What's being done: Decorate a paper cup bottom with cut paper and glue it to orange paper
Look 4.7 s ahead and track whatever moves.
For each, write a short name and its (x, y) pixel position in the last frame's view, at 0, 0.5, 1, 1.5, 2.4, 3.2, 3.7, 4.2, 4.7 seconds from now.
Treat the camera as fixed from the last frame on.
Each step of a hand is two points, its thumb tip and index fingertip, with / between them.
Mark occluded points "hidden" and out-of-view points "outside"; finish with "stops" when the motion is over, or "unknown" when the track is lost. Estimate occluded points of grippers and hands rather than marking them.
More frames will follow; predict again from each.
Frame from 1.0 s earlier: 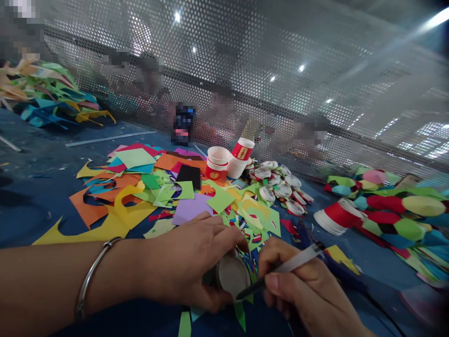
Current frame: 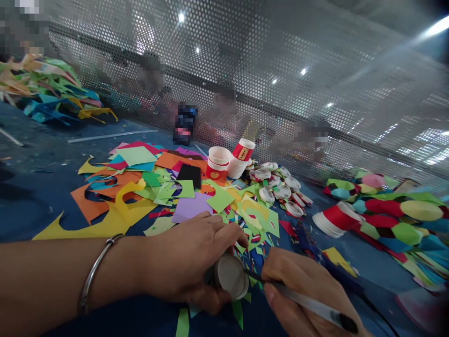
clear pen with black tip: (302, 300) (284, 273) (274, 266) (291, 278) (289, 283) (296, 267) (287, 267) (284, 276) (285, 283)
right hand: (273, 277)/(268, 295) (269, 276)/(273, 292) (257, 264)/(251, 275) (266, 271)/(262, 284) (266, 277)/(262, 288) (275, 261)/(273, 280) (265, 260)/(262, 274) (262, 269)/(259, 284) (262, 278)/(256, 288)

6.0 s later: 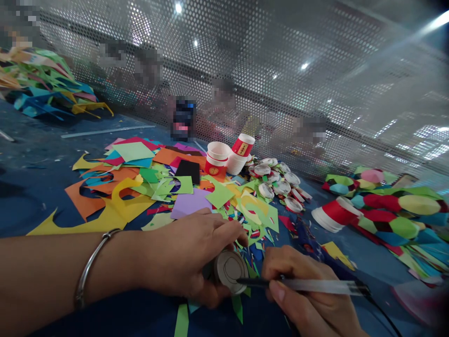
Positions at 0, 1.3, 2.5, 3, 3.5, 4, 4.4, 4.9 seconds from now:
clear pen with black tip: (302, 285) (293, 272) (297, 280) (292, 277) (303, 283) (285, 272) (302, 282) (292, 274)
right hand: (272, 275)/(272, 290) (268, 265)/(264, 275) (268, 271)/(262, 277) (267, 270)/(263, 279) (274, 274)/(270, 286) (264, 265)/(259, 274) (274, 272)/(273, 287) (269, 269)/(265, 278)

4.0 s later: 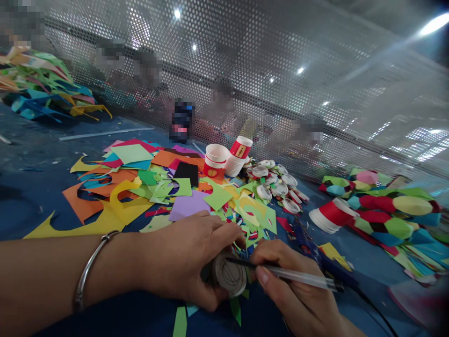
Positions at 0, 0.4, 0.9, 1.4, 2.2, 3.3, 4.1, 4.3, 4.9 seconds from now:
clear pen with black tip: (282, 272) (299, 283) (289, 275) (296, 280) (301, 282) (298, 277) (303, 292) (296, 271) (296, 275)
right hand: (261, 267)/(257, 275) (271, 274)/(271, 288) (266, 270)/(263, 279) (271, 269)/(268, 282) (272, 273)/(272, 288) (271, 270)/(271, 286) (272, 278)/(268, 293) (271, 263)/(269, 280) (270, 267)/(267, 282)

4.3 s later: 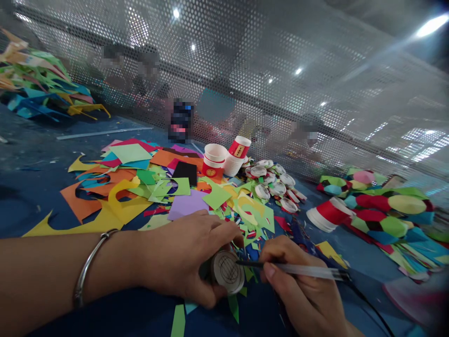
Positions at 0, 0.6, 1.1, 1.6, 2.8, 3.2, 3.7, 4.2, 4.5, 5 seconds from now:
clear pen with black tip: (293, 269) (293, 273) (293, 291) (295, 274) (292, 294) (292, 271) (291, 270) (288, 290) (289, 286) (286, 269)
left hand: (221, 293)/(242, 250) (222, 293)/(243, 249) (219, 296)/(233, 255) (219, 296)/(231, 260) (216, 297)/(224, 265) stops
right hand: (269, 261)/(267, 277) (268, 265)/(265, 279) (266, 279)/(261, 294) (270, 264)/(266, 279) (265, 281)/(259, 297) (266, 264)/(262, 274) (265, 263)/(262, 276) (264, 279)/(259, 294) (264, 274)/(258, 288) (263, 260)/(260, 275)

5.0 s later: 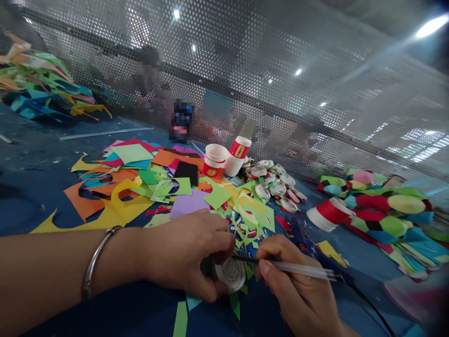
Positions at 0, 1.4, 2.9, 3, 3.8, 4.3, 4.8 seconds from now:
clear pen with black tip: (286, 267) (283, 269) (297, 274) (298, 274) (300, 289) (297, 290) (296, 291)
left hand: (218, 290)/(222, 264) (219, 288)/(226, 264) (222, 291)/(230, 258) stops
right hand: (263, 258)/(260, 272) (259, 261)/(254, 271) (272, 267)/(271, 284) (272, 266)/(270, 282) (271, 277)/(269, 292) (271, 282)/(267, 294) (268, 280)/(263, 292)

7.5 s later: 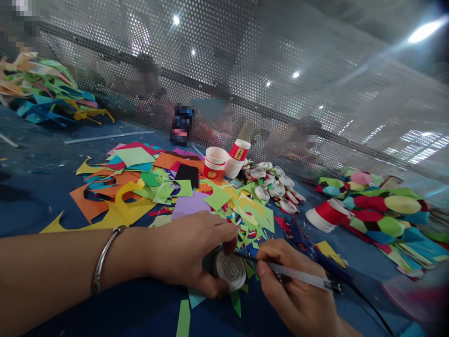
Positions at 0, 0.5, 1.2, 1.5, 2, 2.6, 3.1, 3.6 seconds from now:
clear pen with black tip: (286, 271) (286, 273) (285, 276) (281, 275) (283, 282) (274, 279) (281, 279) (280, 280)
right hand: (263, 262)/(260, 268) (263, 264)/(259, 272) (259, 268)/(255, 273) (257, 266)/(252, 271) (259, 272)/(253, 278) (253, 273)/(245, 278) (261, 275)/(255, 284) (260, 274)/(255, 285)

